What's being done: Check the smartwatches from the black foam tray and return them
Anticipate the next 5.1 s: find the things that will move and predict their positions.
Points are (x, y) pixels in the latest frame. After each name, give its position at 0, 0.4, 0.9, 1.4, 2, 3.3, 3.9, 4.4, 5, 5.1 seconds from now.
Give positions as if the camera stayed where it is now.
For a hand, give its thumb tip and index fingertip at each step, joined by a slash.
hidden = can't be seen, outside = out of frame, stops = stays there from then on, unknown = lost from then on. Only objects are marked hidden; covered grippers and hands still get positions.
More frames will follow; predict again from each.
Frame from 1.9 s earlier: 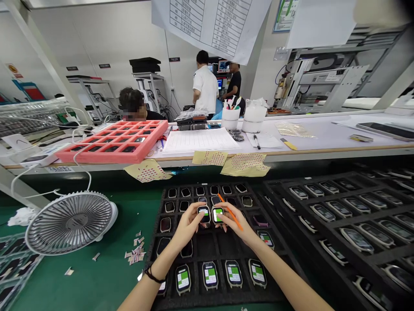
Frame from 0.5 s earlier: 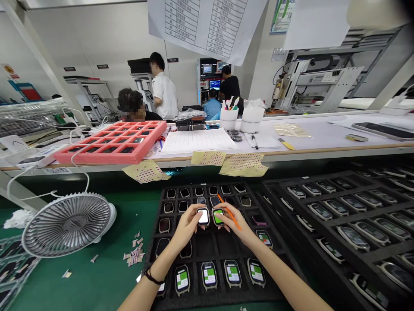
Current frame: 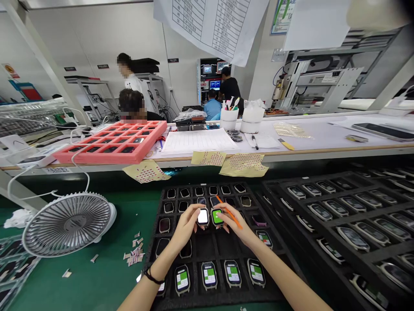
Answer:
orange stick tool: (229, 213) (230, 212) (230, 212) (229, 212) (230, 213) (228, 214) (225, 216) (225, 216) (230, 224) (231, 225)
silver smartwatch body: (202, 216) (203, 212) (203, 213) (198, 218) (202, 214) (200, 214) (206, 217) (209, 221) (210, 227) (210, 228)
silver smartwatch body: (217, 216) (217, 215) (217, 216) (217, 217) (216, 217) (216, 218) (215, 220) (217, 220) (217, 226) (217, 227)
left hand: (202, 209)/(206, 207) (206, 215)/(204, 203) (208, 215)/(206, 207) (202, 209)/(201, 210) (204, 212)/(205, 205) (200, 209)/(202, 205) (208, 226)/(209, 210) (210, 228)/(213, 211) (217, 235)/(217, 216) (218, 237)/(218, 217)
right hand: (217, 214)/(215, 210) (219, 212)/(215, 207) (220, 211)/(215, 207) (219, 212)/(214, 209) (219, 213)/(214, 209) (218, 214)/(213, 209) (213, 218)/(209, 212) (214, 216)/(210, 211) (215, 225)/(206, 217) (217, 228)/(206, 218)

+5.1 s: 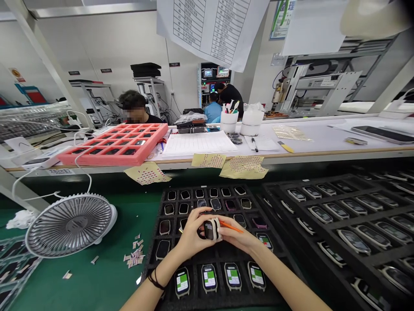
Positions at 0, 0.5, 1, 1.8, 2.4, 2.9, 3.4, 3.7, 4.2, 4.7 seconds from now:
orange stick tool: (230, 226) (229, 226) (234, 212) (241, 219) (242, 221) (240, 221) (240, 223) (239, 223) (243, 220) (242, 220)
silver smartwatch body: (210, 230) (211, 230) (205, 223) stops
silver smartwatch body: (217, 229) (217, 229) (212, 222) stops
left hand: (217, 238)/(218, 218) (219, 240)/(219, 219) (213, 231)/(212, 213) stops
right hand: (216, 230)/(206, 219) (215, 234)/(208, 218) (232, 205)/(219, 204) (236, 208)/(227, 225) (235, 208)/(227, 227) (234, 209)/(226, 228) (234, 210)/(226, 229) (233, 210)/(224, 229) (237, 206)/(230, 226) (236, 207)/(229, 226)

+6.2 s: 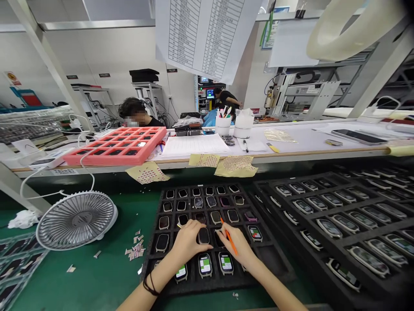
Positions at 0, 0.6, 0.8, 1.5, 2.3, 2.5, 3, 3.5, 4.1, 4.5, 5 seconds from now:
orange stick tool: (229, 237) (262, 227) (259, 229) (231, 200) (221, 210) stops
silver smartwatch body: hidden (162, 269) (170, 256) (198, 209) (199, 211) (199, 212) (199, 213) (201, 214) (207, 225) (204, 218) (201, 216)
silver smartwatch body: (255, 233) (254, 231) (252, 230) (220, 206) (210, 213) (209, 212) (210, 213) (210, 213) (210, 212) stops
left hand: (212, 247)/(208, 229) (163, 272)/(165, 262) unknown
right hand: (217, 228)/(227, 237) (257, 224)/(252, 227) (252, 221)/(249, 226) (220, 199)/(216, 200) (211, 207)/(208, 207) (212, 208)/(208, 206) (212, 209)/(208, 206) (210, 210)/(207, 206) (211, 209)/(208, 206) stops

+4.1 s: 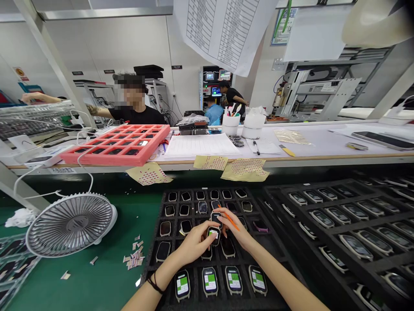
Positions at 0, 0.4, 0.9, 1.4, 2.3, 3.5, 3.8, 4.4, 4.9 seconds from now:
silver smartwatch body: (213, 236) (209, 227) stops
left hand: (217, 233)/(221, 227) (210, 223)/(214, 215) stops

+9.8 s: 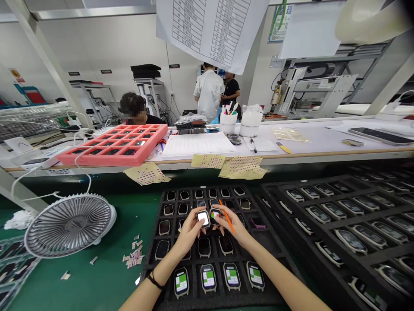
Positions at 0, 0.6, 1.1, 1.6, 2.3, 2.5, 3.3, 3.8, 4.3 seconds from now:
left hand: (205, 219)/(205, 209) (205, 216)/(208, 215) (205, 217)/(208, 215) (210, 224)/(206, 207) (207, 218)/(209, 217) stops
right hand: (214, 218)/(212, 207) (217, 214)/(213, 211) (216, 215)/(214, 212) (213, 222)/(212, 208) (216, 214)/(213, 210) (216, 214)/(213, 209) (217, 212)/(214, 209) (219, 210)/(216, 208) (214, 218)/(211, 206)

